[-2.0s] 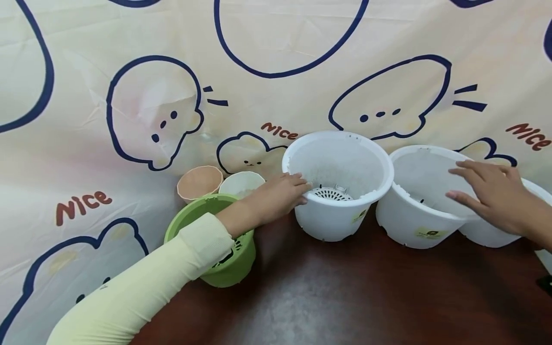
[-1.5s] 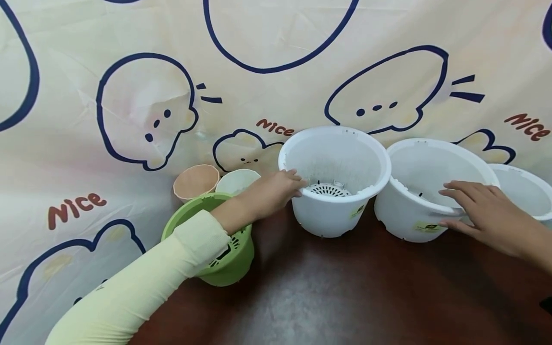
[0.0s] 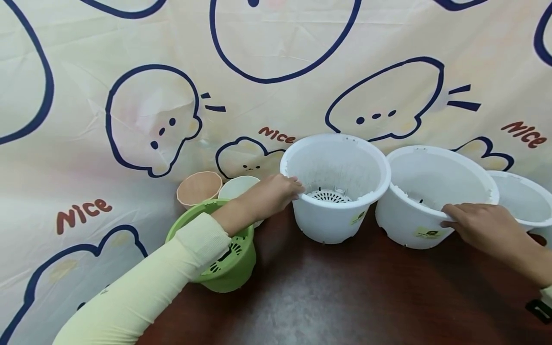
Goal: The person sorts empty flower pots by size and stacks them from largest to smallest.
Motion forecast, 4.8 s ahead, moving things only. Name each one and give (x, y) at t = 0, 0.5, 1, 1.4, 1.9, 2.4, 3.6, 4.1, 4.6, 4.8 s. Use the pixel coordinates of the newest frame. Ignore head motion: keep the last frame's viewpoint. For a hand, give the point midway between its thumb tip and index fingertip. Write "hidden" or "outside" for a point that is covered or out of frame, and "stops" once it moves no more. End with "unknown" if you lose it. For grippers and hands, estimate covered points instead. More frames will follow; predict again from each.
white plastic flower pot with label: (434, 197) (435, 197) (439, 187) (440, 181) (452, 170) (461, 157) hidden (489, 104) (486, 85) (481, 81)
right hand: (436, 220) (434, 218) (448, 213) (450, 203) (457, 190) (467, 182) unknown

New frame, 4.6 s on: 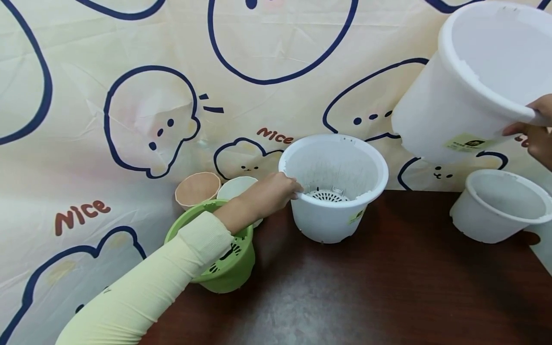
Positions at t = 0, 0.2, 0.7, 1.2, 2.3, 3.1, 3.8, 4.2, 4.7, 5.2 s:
white plastic flower pot with label: (479, 84) (473, 80) (460, 72) (445, 72) (411, 89) (395, 101) (383, 109) (374, 116) (369, 123) (364, 124)
right hand: (515, 120) (510, 117) (492, 110) (467, 107) (432, 126) (412, 134) (399, 140) (389, 144) (381, 150) (376, 152)

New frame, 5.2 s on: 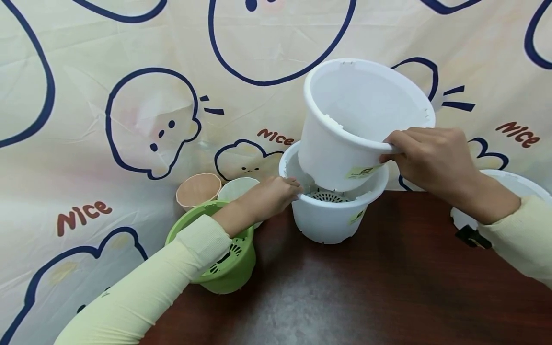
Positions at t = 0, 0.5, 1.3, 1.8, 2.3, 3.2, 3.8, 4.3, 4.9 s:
white plastic flower pot with label: (363, 125) (358, 132) (351, 141) (346, 149) (343, 154) (339, 164) (338, 169) (336, 171) (334, 173)
right hand: (376, 152) (372, 158) (365, 163) (359, 167) (356, 172) (350, 180) (346, 184) (345, 186) (342, 186)

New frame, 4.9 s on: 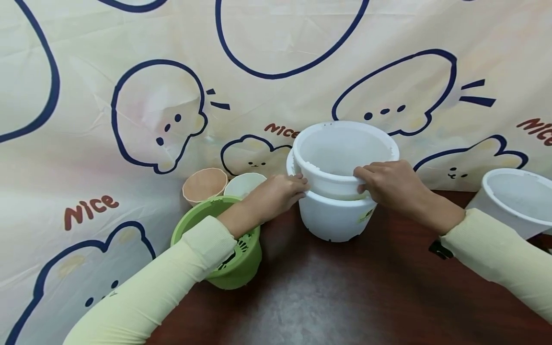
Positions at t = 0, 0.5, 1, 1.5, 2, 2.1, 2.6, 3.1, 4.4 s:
right hand: (352, 184) (350, 187) (351, 191) (346, 188) (346, 188) (346, 189) (346, 189) (343, 193) (343, 194)

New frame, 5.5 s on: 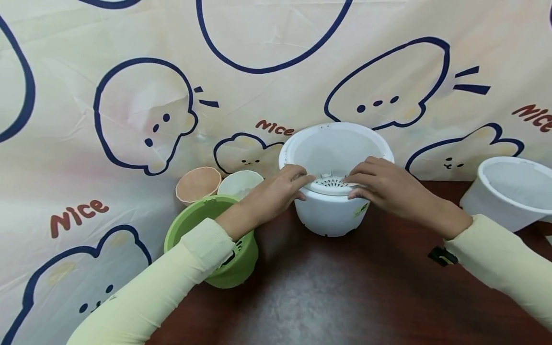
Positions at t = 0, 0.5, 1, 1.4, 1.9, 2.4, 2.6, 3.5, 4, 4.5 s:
green plastic flower pot: (216, 243) (216, 243) (216, 243) (216, 243) (216, 243) (216, 243) (211, 240) (197, 235) (178, 187) (178, 157)
left hand: (306, 187) (304, 187) (304, 188) (291, 189) (244, 234) (216, 272) (210, 280) (183, 263) (154, 234) (153, 195)
right hand: (344, 188) (411, 165) (375, 186) (365, 190) (368, 189) (372, 190) stops

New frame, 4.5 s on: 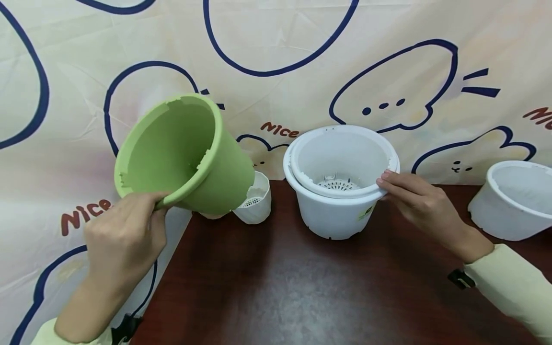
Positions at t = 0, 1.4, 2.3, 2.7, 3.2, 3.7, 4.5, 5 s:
green plastic flower pot: (184, 158) (230, 109) (270, 90) (294, 91) (321, 102) (342, 116) (349, 138) (346, 149)
left hand: (159, 195) (183, 144) (227, 120) (251, 118) (280, 122) (301, 129) (313, 147) (313, 155)

